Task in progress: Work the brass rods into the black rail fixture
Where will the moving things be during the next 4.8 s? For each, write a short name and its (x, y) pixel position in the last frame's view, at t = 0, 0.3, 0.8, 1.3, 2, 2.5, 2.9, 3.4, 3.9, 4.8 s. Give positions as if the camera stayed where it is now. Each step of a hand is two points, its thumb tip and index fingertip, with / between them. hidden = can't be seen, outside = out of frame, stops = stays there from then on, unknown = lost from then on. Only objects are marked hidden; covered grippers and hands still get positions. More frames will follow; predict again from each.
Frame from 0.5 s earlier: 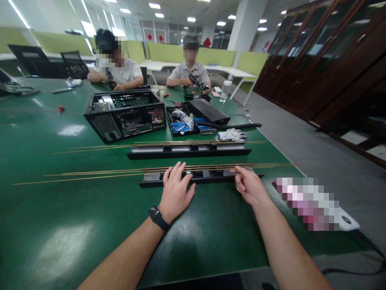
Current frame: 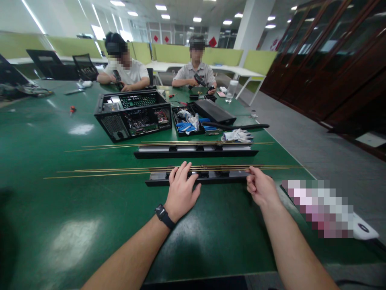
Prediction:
thin brass rod: (174, 172) (179, 171) (184, 171) (192, 171) (198, 171) (206, 170) (211, 170) (218, 170) (223, 170) (229, 170)

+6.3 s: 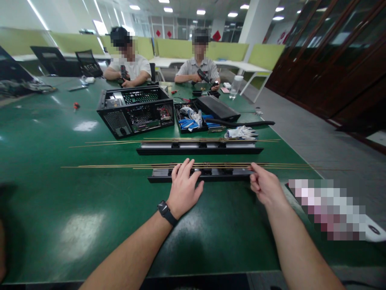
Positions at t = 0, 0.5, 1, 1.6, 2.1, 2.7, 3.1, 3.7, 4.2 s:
thin brass rod: (243, 168) (247, 167) (255, 168) (251, 168) (256, 168) (255, 168) (257, 168) (259, 168) (261, 168)
right hand: (250, 162)/(250, 168) (252, 162)/(252, 168) (257, 162)/(257, 168) (251, 162)/(251, 168) (254, 162)/(254, 168) (253, 161)/(254, 168) (255, 162)/(254, 168) (257, 162)/(256, 168) (260, 163)/(259, 168)

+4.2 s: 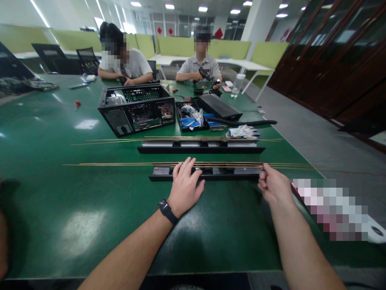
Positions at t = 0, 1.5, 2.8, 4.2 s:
thin brass rod: (264, 168) (244, 167) (225, 167) (207, 167)
right hand: (262, 162)/(261, 167) (249, 163)/(248, 168) (248, 163)/(246, 169) (246, 164)/(242, 169)

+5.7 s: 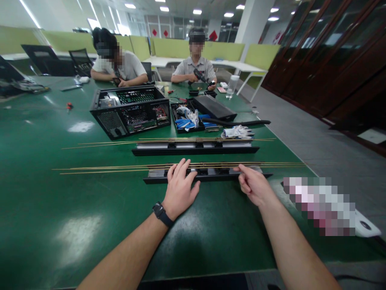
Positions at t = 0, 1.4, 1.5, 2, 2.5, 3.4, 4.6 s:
thin brass rod: (185, 168) (179, 169) (179, 168) (176, 169) (174, 169) (171, 169) (169, 170)

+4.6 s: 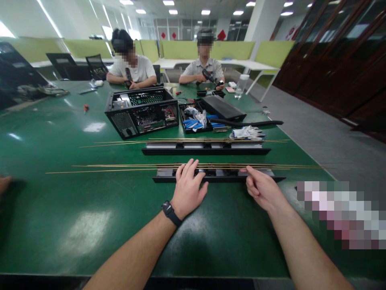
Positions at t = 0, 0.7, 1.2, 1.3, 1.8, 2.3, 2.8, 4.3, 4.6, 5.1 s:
thin brass rod: (177, 169) (176, 169) (176, 169) (175, 169) (176, 169) (181, 169) (187, 169) (199, 169) (198, 169) (202, 169)
right hand: (246, 166)/(242, 170) (246, 166)/(242, 171) (246, 167)/(242, 171) (246, 167)/(241, 171) (247, 167)/(242, 171) (254, 167)/(251, 170) (258, 165)/(256, 169) (258, 165)/(258, 169) (254, 166)/(253, 170) (254, 166)/(254, 169)

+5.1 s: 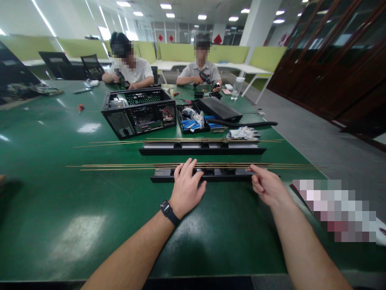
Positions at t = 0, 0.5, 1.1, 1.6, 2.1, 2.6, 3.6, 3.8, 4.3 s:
thin brass rod: (200, 168) (207, 168) (216, 168) (220, 168) (224, 168) (229, 168) (237, 168) (239, 168) (243, 168)
right hand: (251, 164)/(251, 168) (252, 164)/(252, 169) (254, 164)/(255, 168) (254, 164)/(255, 168) (257, 163)/(258, 168) stops

